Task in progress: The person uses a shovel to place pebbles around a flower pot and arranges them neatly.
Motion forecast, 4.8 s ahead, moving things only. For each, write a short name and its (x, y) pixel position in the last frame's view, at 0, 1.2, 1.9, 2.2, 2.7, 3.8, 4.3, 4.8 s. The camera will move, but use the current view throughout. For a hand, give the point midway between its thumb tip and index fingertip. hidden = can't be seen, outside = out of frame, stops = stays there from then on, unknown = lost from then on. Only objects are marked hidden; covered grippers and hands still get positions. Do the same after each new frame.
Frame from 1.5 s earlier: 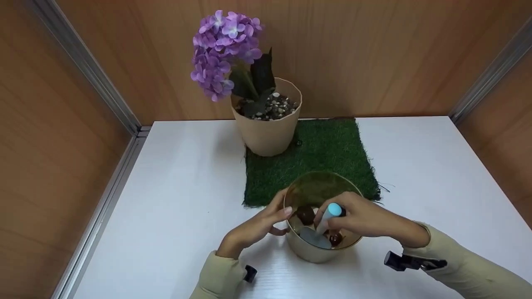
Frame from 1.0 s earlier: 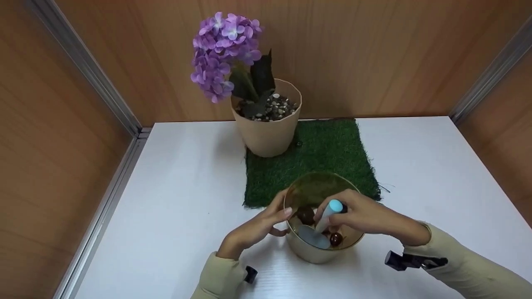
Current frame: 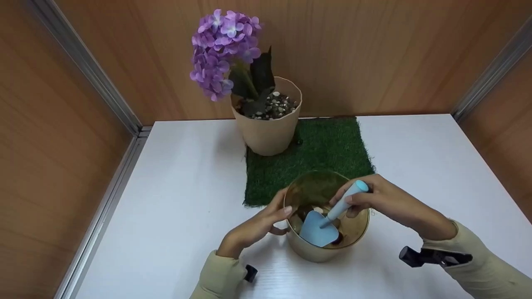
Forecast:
light blue toy shovel: (331, 216) (336, 210) (336, 208) (336, 207) (341, 196) (365, 146) (345, 149) (331, 149)
small tan pebble: hidden (302, 235) (300, 232) (300, 229) (301, 212) (325, 149) (313, 150) (302, 151)
right hand: (336, 199) (348, 190) (350, 188) (351, 186) (359, 178) (387, 133) (361, 138) (344, 138)

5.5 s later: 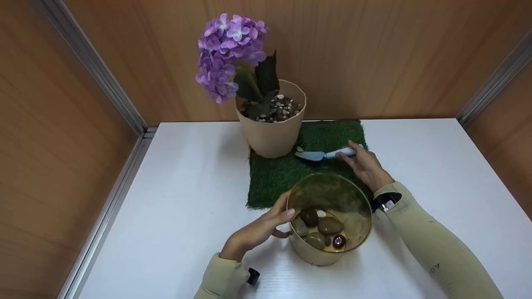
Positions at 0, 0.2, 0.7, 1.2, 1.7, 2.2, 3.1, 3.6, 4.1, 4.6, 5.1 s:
light blue toy shovel: (327, 155) (330, 157) (351, 152) (372, 156) (360, 177) (346, 201) (334, 228) (336, 236) (340, 233) (340, 234) (335, 232)
right hand: (342, 145) (345, 146) (374, 139) (399, 139) (381, 158) (354, 188) (334, 225) (331, 237) (333, 233) (333, 234) (330, 231)

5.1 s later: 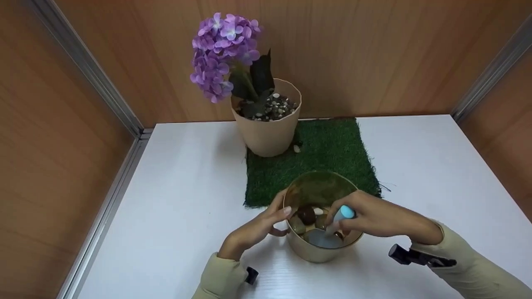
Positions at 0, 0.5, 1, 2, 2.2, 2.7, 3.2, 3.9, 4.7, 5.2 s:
right hand: (326, 228) (326, 229) (323, 229) (326, 233) (326, 231) (324, 224) (324, 221) (322, 222) (322, 222) (330, 211)

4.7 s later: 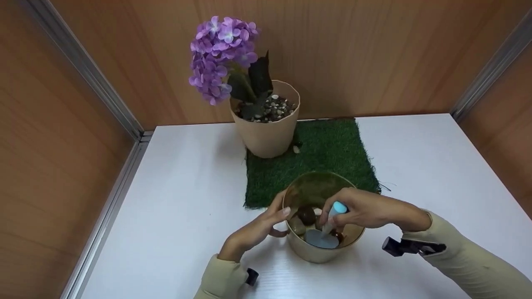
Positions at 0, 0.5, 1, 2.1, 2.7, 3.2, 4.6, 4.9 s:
light blue toy shovel: (327, 228) (331, 222) (334, 218) (337, 207) (344, 187) (352, 157) (324, 157) (320, 156)
small white pebble: hidden hidden hidden (304, 234) (307, 207) (313, 167) (297, 158) (295, 158)
right hand: (321, 223) (329, 211) (337, 203) (350, 186) (360, 168) (373, 142) (336, 145) (332, 144)

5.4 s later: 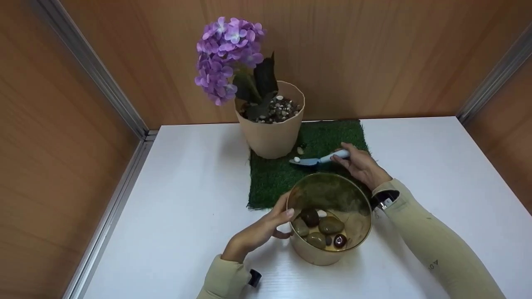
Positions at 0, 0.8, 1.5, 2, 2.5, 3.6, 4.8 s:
light blue toy shovel: (322, 159) (330, 160) (366, 160) (356, 187) (343, 215) (343, 232) (336, 228)
right hand: (335, 147) (347, 146) (390, 145) (371, 171) (339, 214) (338, 231) (332, 220)

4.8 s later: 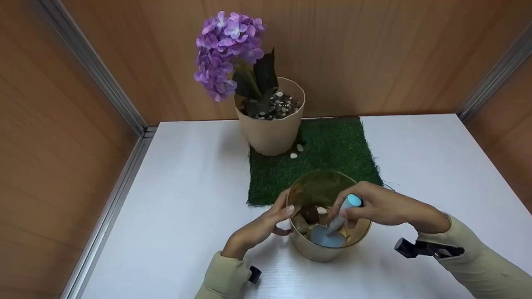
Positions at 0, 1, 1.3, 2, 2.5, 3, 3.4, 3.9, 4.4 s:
light blue toy shovel: (336, 224) (342, 213) (344, 211) (346, 208) (350, 195) (356, 172) (360, 154) (362, 150) (348, 154)
glossy dark red pebble: hidden (317, 242) (315, 240) (314, 234) (317, 216) (318, 188) (324, 163) (338, 154) (328, 156)
right hand: (332, 216) (351, 193) (354, 190) (360, 184) (366, 174) (377, 154) (381, 139) (381, 136) (367, 140)

